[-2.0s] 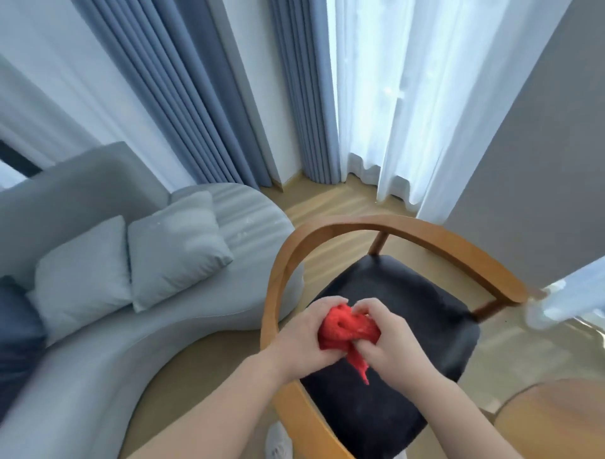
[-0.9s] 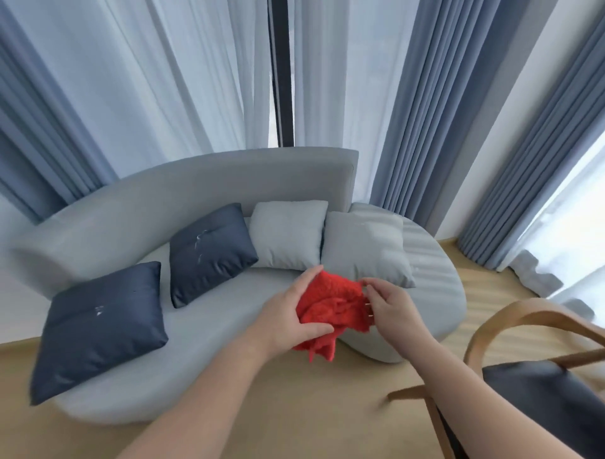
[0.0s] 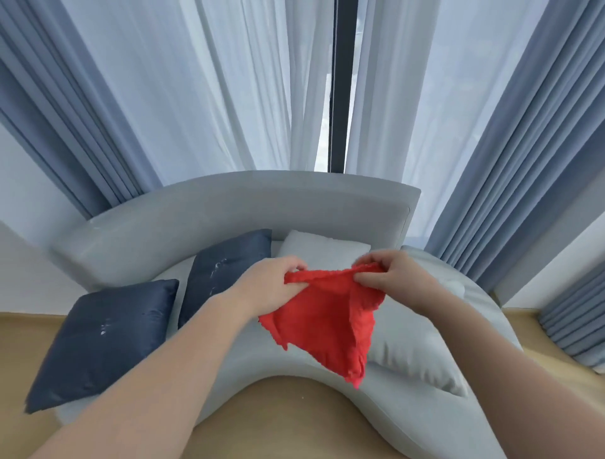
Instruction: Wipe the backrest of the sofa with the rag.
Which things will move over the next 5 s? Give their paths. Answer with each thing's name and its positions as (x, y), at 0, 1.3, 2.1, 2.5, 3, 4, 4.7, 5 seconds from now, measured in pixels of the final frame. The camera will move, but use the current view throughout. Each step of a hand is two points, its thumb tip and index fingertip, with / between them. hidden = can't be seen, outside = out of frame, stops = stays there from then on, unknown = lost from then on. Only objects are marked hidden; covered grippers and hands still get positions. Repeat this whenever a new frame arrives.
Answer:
red rag: (326, 317) (318, 214) (390, 189) (391, 190) (389, 193) (355, 183) (333, 183) (324, 182)
left hand: (310, 283)/(309, 277) (313, 201)/(316, 194) (367, 174)/(380, 167) (373, 178)/(375, 172) (335, 191)/(338, 187) (277, 206)/(283, 201) (252, 210)/(258, 208) (244, 213)/(250, 210)
right hand: (358, 276)/(351, 271) (350, 201)/(360, 208) (418, 194)/(421, 190) (408, 185)/(411, 180) (375, 183)/(389, 181) (333, 177)/(346, 174) (313, 177)/(325, 172) (303, 177)/(315, 172)

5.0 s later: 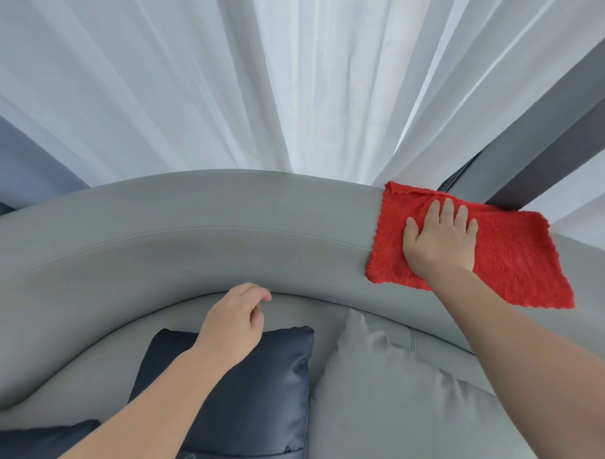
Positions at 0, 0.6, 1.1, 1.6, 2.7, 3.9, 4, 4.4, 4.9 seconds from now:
red rag: (468, 246) (377, 222) (320, 212) (264, 206) (207, 200) (158, 210) (158, 208) (119, 216) (39, 240)
left hand: (251, 309)/(267, 299) (187, 315)/(204, 304) (132, 327)/(150, 314) (26, 311)/(3, 273) (57, 277)/(36, 224) outside outside outside outside
right hand: (411, 220)/(438, 204) (325, 204)/(351, 185) (264, 199)/(291, 177) (220, 198)/(252, 175) (149, 199)/(183, 174) (112, 206)/(149, 181) (108, 204)/(147, 178) (54, 213)/(100, 185) outside/(6, 215)

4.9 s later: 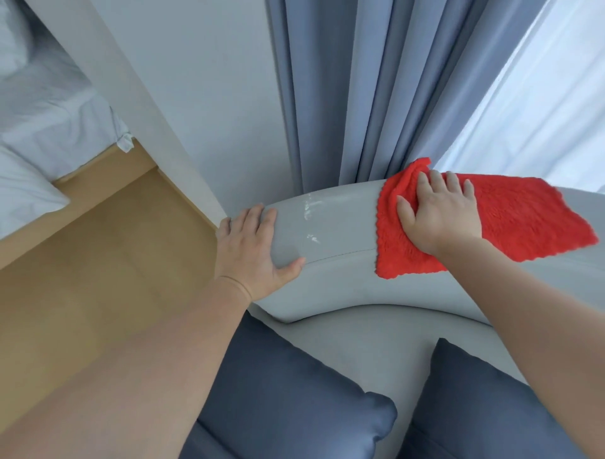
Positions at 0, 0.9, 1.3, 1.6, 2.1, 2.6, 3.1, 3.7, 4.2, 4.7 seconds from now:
red rag: (477, 220) (324, 239) (300, 247) (263, 262) (296, 371) (452, 288) (349, 279) (373, 285) (342, 295) (391, 306)
left hand: (301, 257)/(269, 214) (196, 305)/(193, 282) (184, 326)/(183, 306) (206, 349)/(185, 294) (295, 357)/(311, 327) (299, 237)/(315, 215) (296, 240)/(318, 218) stops
right hand: (400, 197)/(424, 175) (250, 232)/(274, 203) (227, 250)/(244, 217) (216, 288)/(212, 286) (286, 375)/(289, 328) (442, 294)/(461, 276) (324, 275)/(358, 263) (363, 285)/(378, 274) (332, 297)/(331, 289) (382, 312)/(380, 303)

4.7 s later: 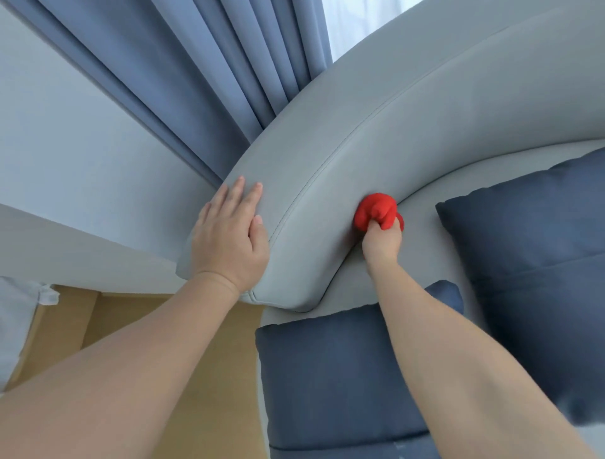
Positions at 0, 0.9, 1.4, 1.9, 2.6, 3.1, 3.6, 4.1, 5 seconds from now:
red rag: (378, 211) (353, 191) (440, 99) (386, 136) (401, 143) (360, 191) (489, 109) (387, 184) (398, 184)
left hand: (254, 216)/(254, 183) (254, 219)/(254, 190) (255, 213)/(252, 192) (316, 113)/(328, 95) (321, 116)/(330, 91) (321, 116)/(331, 93) (320, 117)/(331, 93) (322, 113)/(330, 92) (325, 110)/(332, 93)
right hand: (376, 222)/(368, 216) (332, 189)/(347, 181) (411, 107)/(418, 102) (361, 152)/(389, 110) (379, 151)/(386, 144) (341, 196)/(364, 182) (463, 112)/(457, 111) (368, 188)/(364, 190) (378, 191)/(371, 192)

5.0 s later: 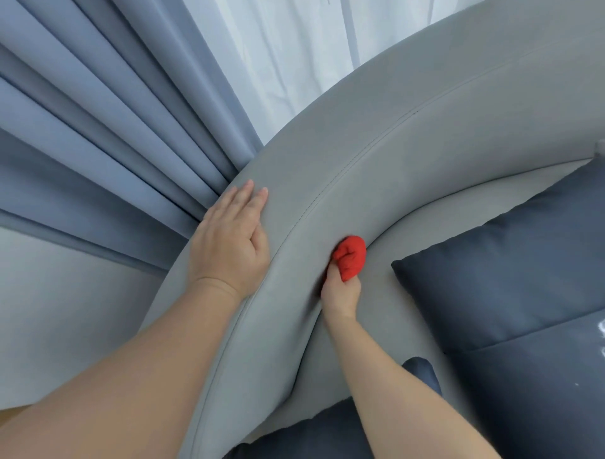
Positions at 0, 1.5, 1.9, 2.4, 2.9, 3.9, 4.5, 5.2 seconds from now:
red rag: (350, 256) (480, 171) (582, 69) (394, 161) (536, 107) (392, 212) (496, 143) outside
left hand: (252, 219)/(260, 190) (307, 148)/(313, 138) (354, 109)/(358, 90) (350, 112)/(356, 92) (354, 107)/(361, 87) (350, 109)/(359, 86) (349, 109)/(354, 91) (527, 37)/(537, 21)
right hand: (331, 266)/(324, 267) (458, 199)/(454, 187) (540, 101)/(567, 73) (378, 193)/(381, 157) (502, 137)/(523, 111) (371, 232)/(375, 209) (464, 158)/(469, 145) outside

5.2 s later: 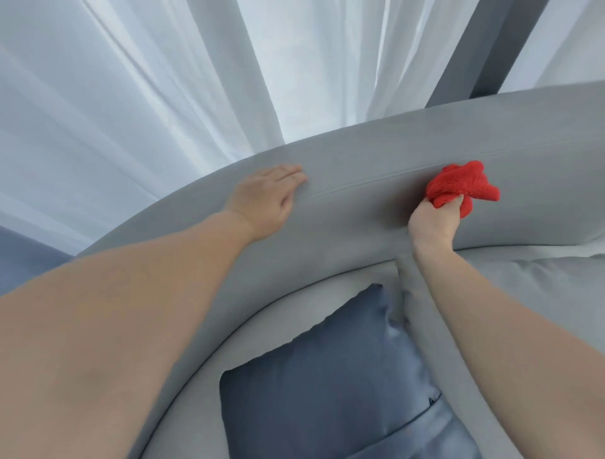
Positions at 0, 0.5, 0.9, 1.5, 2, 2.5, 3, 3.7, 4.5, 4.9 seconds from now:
red rag: (460, 185) (482, 180) (311, 240) (417, 227) (293, 280) (416, 229) (513, 208) outside (464, 206) (556, 206)
left hand: (288, 189)/(302, 173) (310, 171)/(328, 160) (310, 170)/(328, 158) (311, 169)/(331, 155) (310, 174)/(328, 159) (309, 173)/(325, 159) (347, 170)/(343, 157) (457, 125)/(468, 115) (460, 123)/(474, 113) (458, 122)/(475, 112)
right hand: (432, 202)/(453, 185) (438, 197)/(460, 177) (283, 255)/(282, 236) (380, 236)/(398, 221) (272, 289)/(275, 281) (386, 243)/(394, 222) (483, 224)/(485, 207) outside (436, 211)/(449, 197) (515, 210)/(528, 197)

